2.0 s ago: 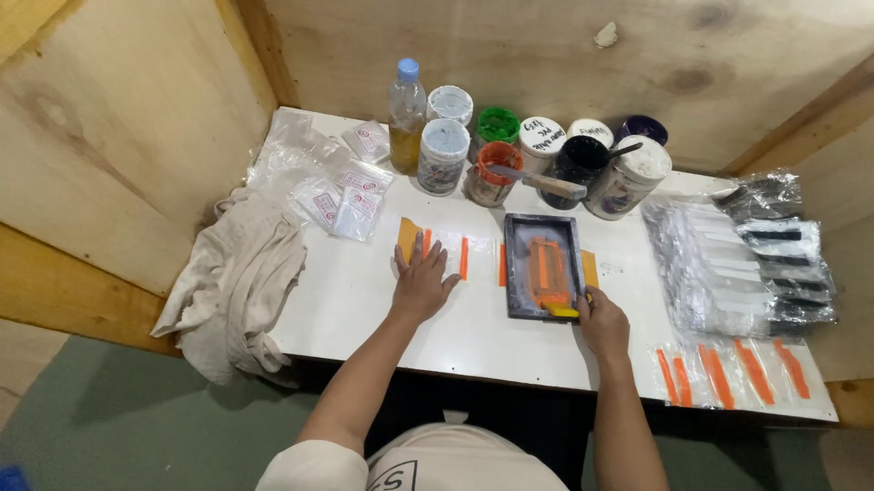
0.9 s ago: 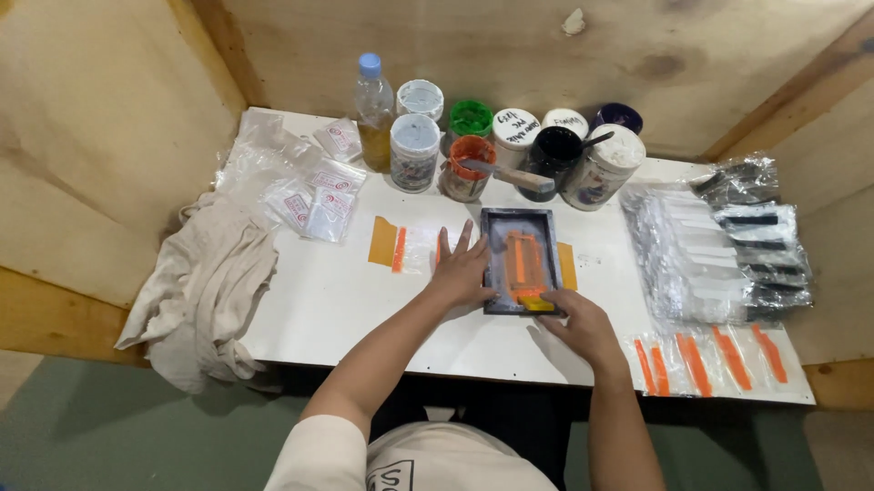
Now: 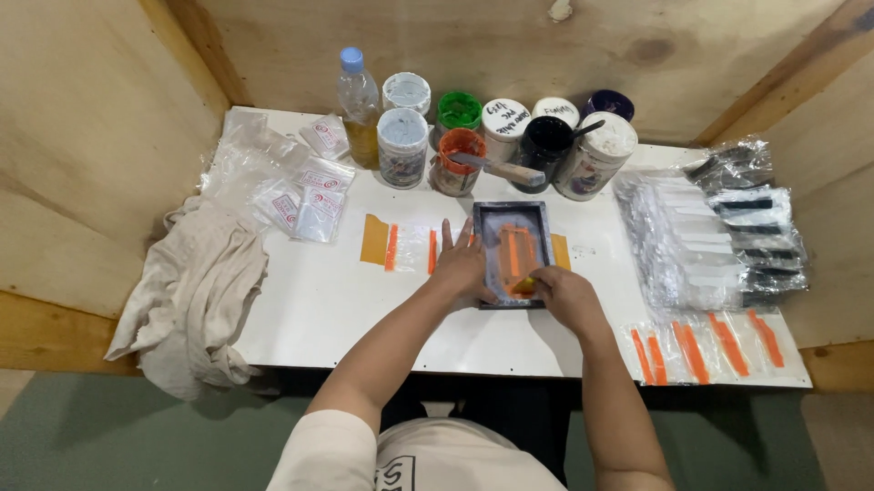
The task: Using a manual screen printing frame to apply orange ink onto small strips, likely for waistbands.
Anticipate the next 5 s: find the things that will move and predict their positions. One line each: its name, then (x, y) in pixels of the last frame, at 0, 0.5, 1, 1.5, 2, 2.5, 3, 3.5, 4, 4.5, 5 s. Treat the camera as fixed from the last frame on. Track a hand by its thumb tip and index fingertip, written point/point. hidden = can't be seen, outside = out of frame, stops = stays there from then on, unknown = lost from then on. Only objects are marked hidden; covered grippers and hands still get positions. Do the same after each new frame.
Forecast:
small yellow squeegee: (524, 288) (527, 280) (519, 287) (526, 265) (514, 233) (511, 231) (520, 235) (511, 224) (509, 257) (520, 235) (508, 224)
right hand: (538, 287)/(531, 278) (540, 283)/(536, 275) (527, 292)/(526, 292) (535, 263)/(531, 256) (524, 238)/(523, 231) (523, 236)/(522, 231) (532, 243)/(535, 239) (525, 231)/(525, 226) (521, 267)/(518, 261) (533, 241)/(527, 230) (520, 228)/(513, 224)

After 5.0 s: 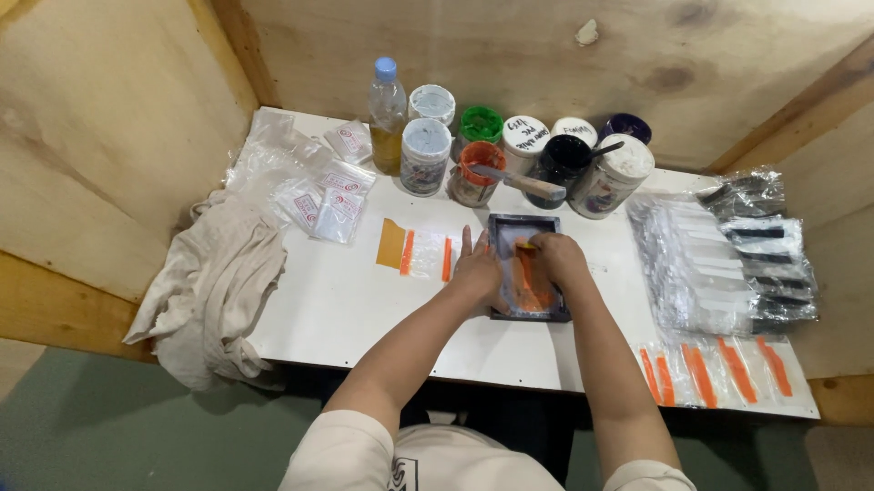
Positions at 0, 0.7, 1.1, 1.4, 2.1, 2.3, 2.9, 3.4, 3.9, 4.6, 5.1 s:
small yellow squeegee: (526, 244) (527, 290) (541, 256) (530, 239) (527, 277) (529, 295) (530, 243) (526, 246) (526, 256) (533, 275) (529, 264)
right hand: (537, 249)/(530, 245) (531, 307)/(530, 296) (545, 262)/(543, 256) (543, 242)/(537, 240) (539, 284)/(533, 277) (537, 308)/(536, 300) (541, 244)/(534, 236) (538, 251)/(531, 247) (536, 270)/(530, 262) (546, 278)/(536, 269) (540, 265)/(532, 256)

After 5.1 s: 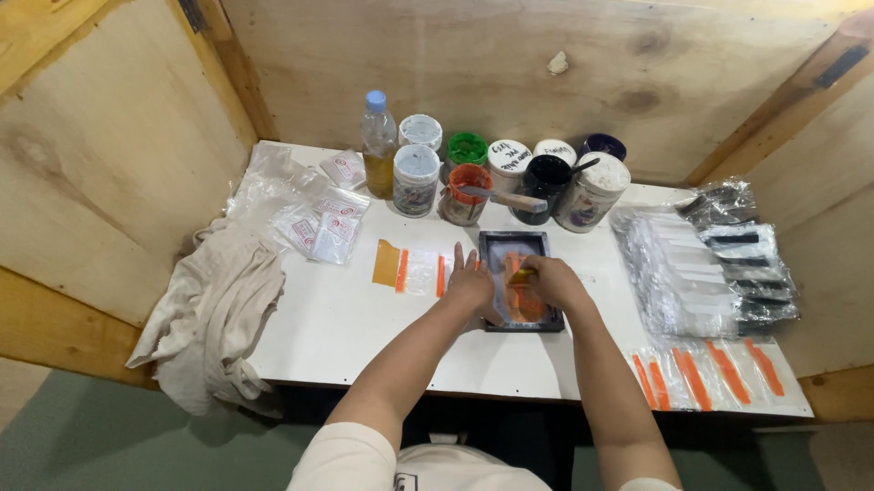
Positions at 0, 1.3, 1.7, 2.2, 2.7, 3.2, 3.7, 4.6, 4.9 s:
small yellow squeegee: (520, 277) (523, 251) (518, 258) (518, 278) (523, 302) (520, 256) (517, 257) (521, 312) (527, 259)
right hand: (531, 277)/(523, 269) (535, 252)/(529, 247) (530, 258)/(527, 254) (525, 288)/(522, 279) (538, 304)/(532, 296) (533, 257)/(525, 247) (529, 256)/(523, 254) (534, 319)/(526, 311) (534, 260)/(529, 253)

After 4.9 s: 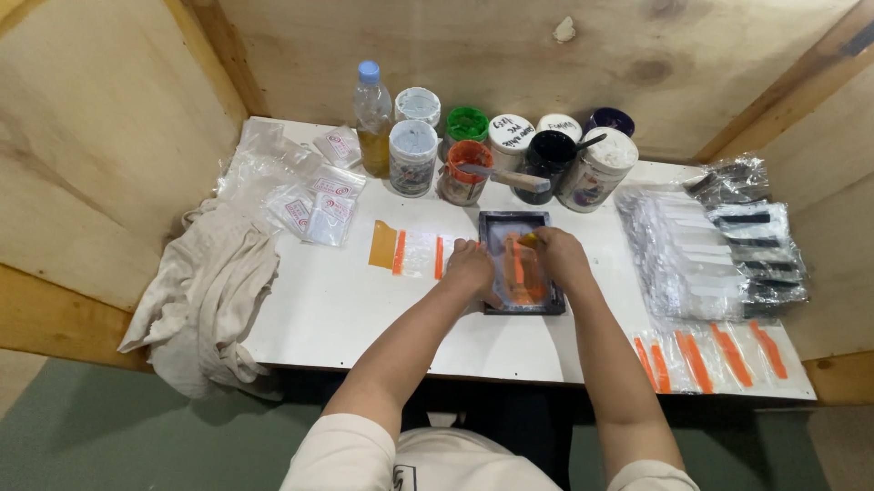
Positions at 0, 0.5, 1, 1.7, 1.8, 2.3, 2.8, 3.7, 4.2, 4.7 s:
small yellow squeegee: (529, 240) (518, 239) (516, 240) (520, 285) (522, 293) (520, 238) (516, 239) (521, 289) (522, 237) (515, 238)
right hand: (536, 241)/(530, 234) (530, 238)/(524, 233) (527, 243)/(522, 241) (526, 295)/(525, 286) (535, 301)/(529, 295) (529, 240)/(526, 234) (526, 245)/(522, 241) (530, 300)/(526, 292) (532, 240)/(527, 235) (527, 244)/(523, 241)

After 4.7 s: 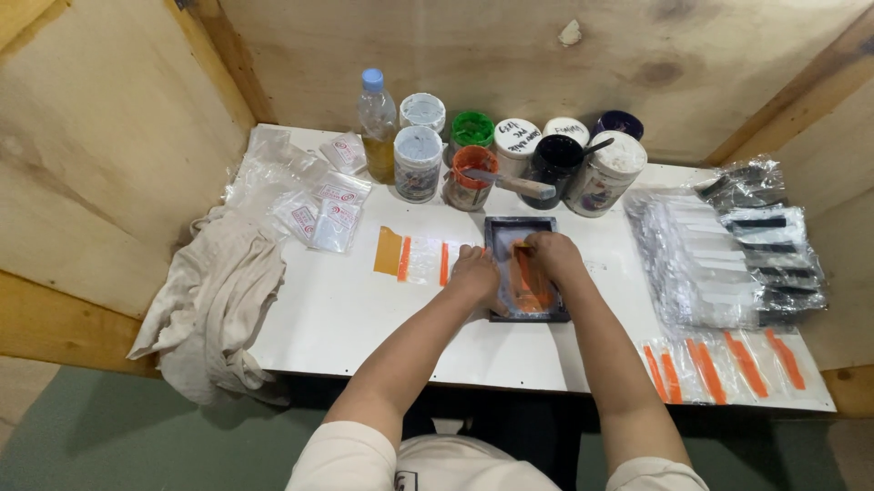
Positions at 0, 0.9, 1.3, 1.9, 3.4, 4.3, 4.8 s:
small yellow squeegee: (520, 244) (527, 297) (533, 244) (522, 245) (523, 237) (521, 243) (523, 292)
right hand: (532, 250)/(528, 247) (541, 308)/(535, 301) (541, 246)/(537, 242) (536, 249)/(531, 247) (533, 242)/(527, 237) (533, 249)/(528, 244) (528, 306)/(524, 296)

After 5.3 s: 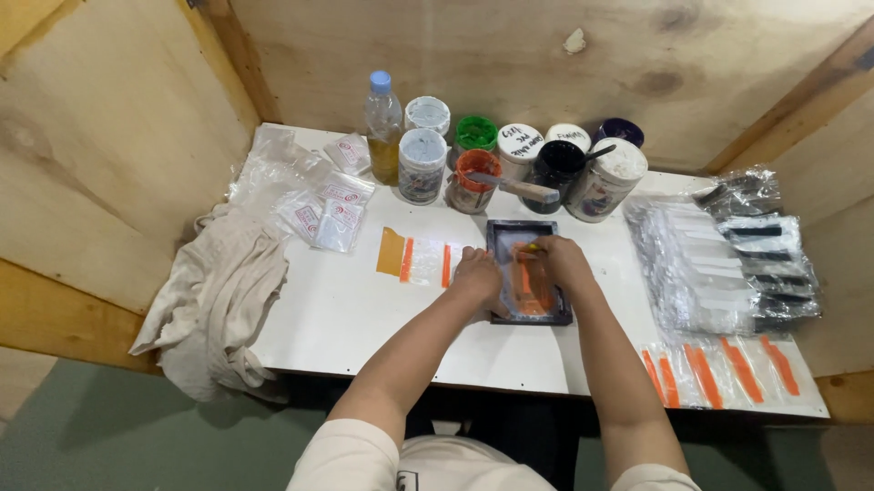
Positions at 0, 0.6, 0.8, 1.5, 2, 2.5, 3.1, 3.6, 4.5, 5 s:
black screen printing frame: (527, 271) (527, 271) (527, 271) (527, 271) (527, 271) (527, 271) (531, 274) (534, 277) (539, 272) (571, 265)
small yellow squeegee: (530, 247) (523, 247) (523, 249) (525, 291) (528, 306) (544, 316) (544, 316) (544, 316) (556, 317) (586, 312)
left hand: (509, 317)/(490, 275) (509, 316)/(492, 274) (510, 316)/(492, 273) (509, 314)/(490, 278) (509, 313)/(488, 277) (478, 298)/(453, 255) (463, 308)/(435, 277) (464, 311)/(437, 284) stops
right hand: (536, 252)/(531, 245) (533, 252)/(529, 248) (534, 256)/(527, 252) (535, 305)/(529, 297) (542, 311)/(534, 304) (557, 326)/(558, 303) (550, 326)/(556, 310) (557, 329)/(561, 320) (563, 326)/(566, 321) (587, 320)/(591, 320)

